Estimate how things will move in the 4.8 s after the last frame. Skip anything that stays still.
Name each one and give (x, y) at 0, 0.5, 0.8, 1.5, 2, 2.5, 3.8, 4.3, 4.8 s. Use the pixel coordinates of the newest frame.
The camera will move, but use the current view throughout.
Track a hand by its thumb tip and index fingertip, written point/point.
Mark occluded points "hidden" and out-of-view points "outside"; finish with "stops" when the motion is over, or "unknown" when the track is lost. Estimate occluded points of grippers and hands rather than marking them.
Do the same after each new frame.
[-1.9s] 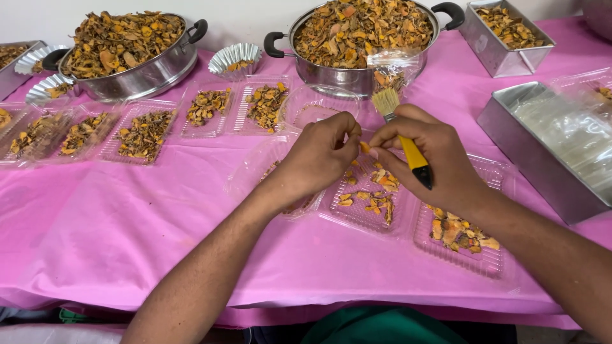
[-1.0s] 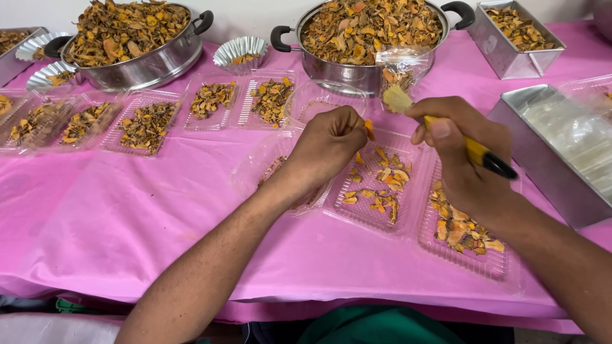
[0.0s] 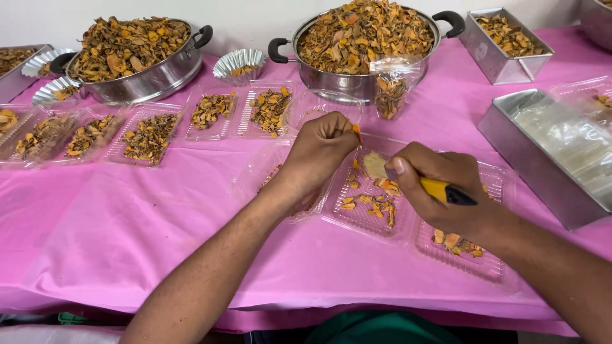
yellow-handled paintbrush: (416, 183) (417, 146) (426, 150) (414, 153) (411, 147) (432, 150) (434, 162) (416, 155) (414, 151)
dried turmeric slice: (357, 132) (384, 144) (381, 152) (377, 149) (373, 146) (364, 138) hidden hidden hidden
left hand: (354, 140)/(352, 144) (378, 151)/(384, 156) (380, 148)/(387, 153) (379, 169)/(384, 167) (372, 145)/(376, 145) (360, 153)/(357, 152) (351, 146)/(346, 146) (314, 174)/(302, 159) (351, 153)/(346, 145)
right hand: (399, 161)/(392, 179) (388, 151)/(386, 146) (386, 160)/(383, 150) (394, 165)/(383, 159) (391, 169)/(371, 144) (427, 159)/(401, 130) (421, 148)/(401, 158) (407, 182)/(411, 182) (400, 177)/(403, 176)

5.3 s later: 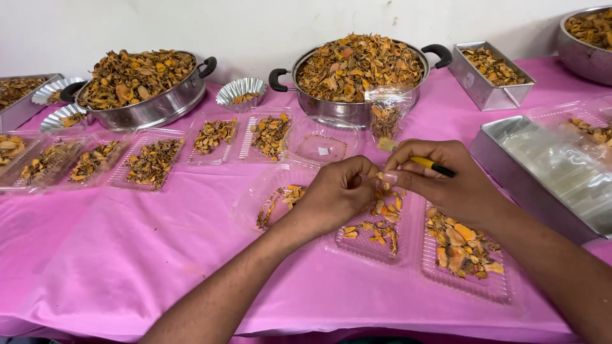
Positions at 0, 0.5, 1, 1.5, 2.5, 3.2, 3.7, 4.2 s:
yellow-handled paintbrush: (413, 159) (407, 159) (438, 178) (426, 190) (409, 168) (411, 169) (412, 174) (407, 180)
dried turmeric slice: (381, 176) (377, 173) (364, 164) (349, 150) (367, 168) (381, 174) (384, 184) (379, 178)
left hand: (380, 186)/(382, 188) (382, 183)/(379, 190) (368, 168)/(353, 179) (350, 161)/(348, 166) (363, 176)/(359, 178) (374, 178)/(373, 185) (379, 192)/(377, 193) (375, 190)/(370, 193)
right hand: (383, 179)/(384, 176) (379, 171)/(380, 166) (457, 180)/(424, 154) (429, 181)/(401, 170) (394, 181)/(382, 161) (388, 178)/(383, 171) (386, 178)/(383, 180) (388, 180)/(383, 176)

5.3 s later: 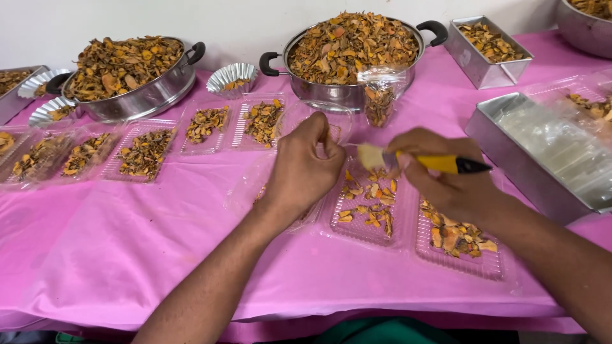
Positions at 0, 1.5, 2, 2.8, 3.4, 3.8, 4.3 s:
yellow-handled paintbrush: (419, 162) (400, 149) (393, 149) (428, 135) (425, 160) (413, 148) (403, 158)
dried turmeric slice: hidden (365, 163) (368, 158) (351, 148) (348, 143) (353, 148) (367, 165)
left hand: (326, 147)/(320, 153) (356, 170)/(360, 169) (363, 162)/(368, 165) (345, 159)/(342, 161) (344, 154)/(342, 157) (345, 158)/(341, 161) (363, 164)/(367, 168)
right hand: (402, 158)/(384, 158) (376, 168)/(373, 162) (376, 164)/(375, 163) (422, 129)/(410, 117) (414, 147)/(397, 153) (399, 141)/(385, 142) (371, 165)/(370, 159)

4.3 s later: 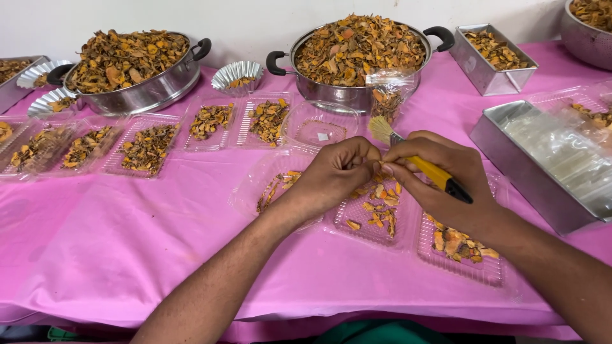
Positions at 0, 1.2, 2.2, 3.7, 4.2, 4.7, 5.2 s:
yellow-handled paintbrush: (418, 161) (412, 174) (412, 155) (424, 162) (455, 148) (422, 180) (412, 163)
dried turmeric slice: hidden hidden hidden hidden (368, 150) (360, 142) (380, 164)
left hand: (375, 165)/(379, 170) (369, 176)/(357, 175) (317, 150)/(313, 149) (378, 188)/(371, 190) (363, 162)/(356, 168) (360, 152)/(360, 160) (369, 168)/(377, 171)
right hand: (384, 167)/(384, 160) (398, 182)/(384, 178) (417, 180)/(375, 164) (389, 176)/(385, 172) (453, 137)/(418, 128) (413, 174)/(393, 168) (392, 166)/(383, 160)

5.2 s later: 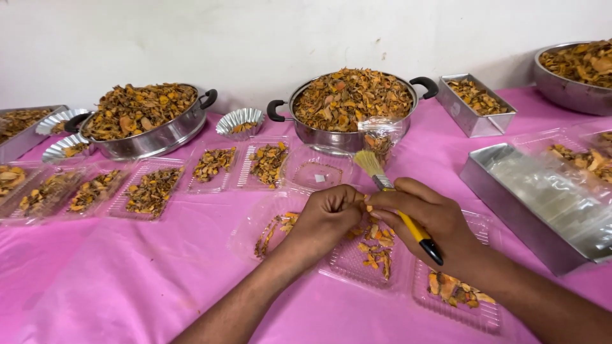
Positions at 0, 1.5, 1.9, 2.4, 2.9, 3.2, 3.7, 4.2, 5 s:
yellow-handled paintbrush: (398, 207) (401, 224) (405, 198) (390, 208) (384, 209) (390, 205) (397, 202) (397, 203) (399, 221)
dried turmeric slice: (369, 207) (343, 186) hidden hidden hidden hidden hidden hidden hidden
dried turmeric slice: hidden hidden hidden hidden hidden hidden (368, 212) (372, 211) (345, 189)
left hand: (360, 211)/(367, 213) (341, 196)/(337, 199) (306, 226)/(298, 238) (337, 198)/(326, 198) (361, 217)/(358, 216) (363, 223)/(358, 225) (363, 226)/(358, 228) (367, 222)/(367, 227) (352, 201)/(352, 206)
right hand: (380, 209)/(370, 204) (386, 222)/(370, 215) (384, 217)/(372, 210) (374, 242)/(371, 228) (364, 228)/(364, 228) (370, 220)/(370, 218) (377, 219)/(374, 212) (374, 217)/(376, 218) (392, 226)/(372, 208)

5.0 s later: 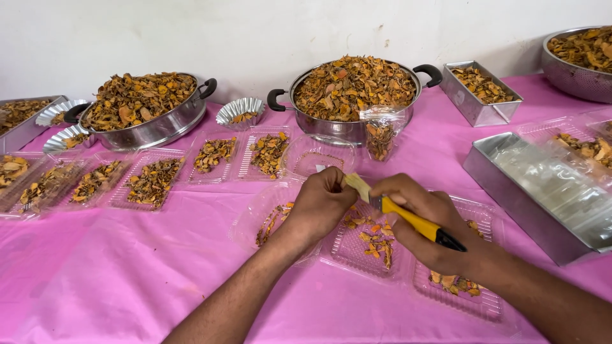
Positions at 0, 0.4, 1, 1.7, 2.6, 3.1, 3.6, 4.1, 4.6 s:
yellow-handled paintbrush: (400, 212) (396, 216) (398, 188) (408, 184) (426, 193) (403, 190) (394, 198) (387, 170) (401, 177)
dried turmeric slice: (345, 180) (349, 177) (359, 187) (378, 191) (352, 171) hidden hidden hidden hidden
left hand: (353, 192)/(353, 196) (347, 186)/(349, 189) (355, 190)/(353, 189) (372, 199)/(371, 204) (351, 186)/(343, 188) (288, 219)/(294, 209) (329, 180)/(317, 180) (353, 180)/(355, 184) (362, 195)/(364, 198)
right hand: (393, 217)/(373, 198) (389, 213)/(370, 215) (388, 191)/(368, 184) (377, 195)/(376, 186) (424, 183)/(404, 177) (401, 198)/(380, 204) (397, 233)/(396, 226) (371, 194)/(363, 195) (374, 193)/(372, 189)

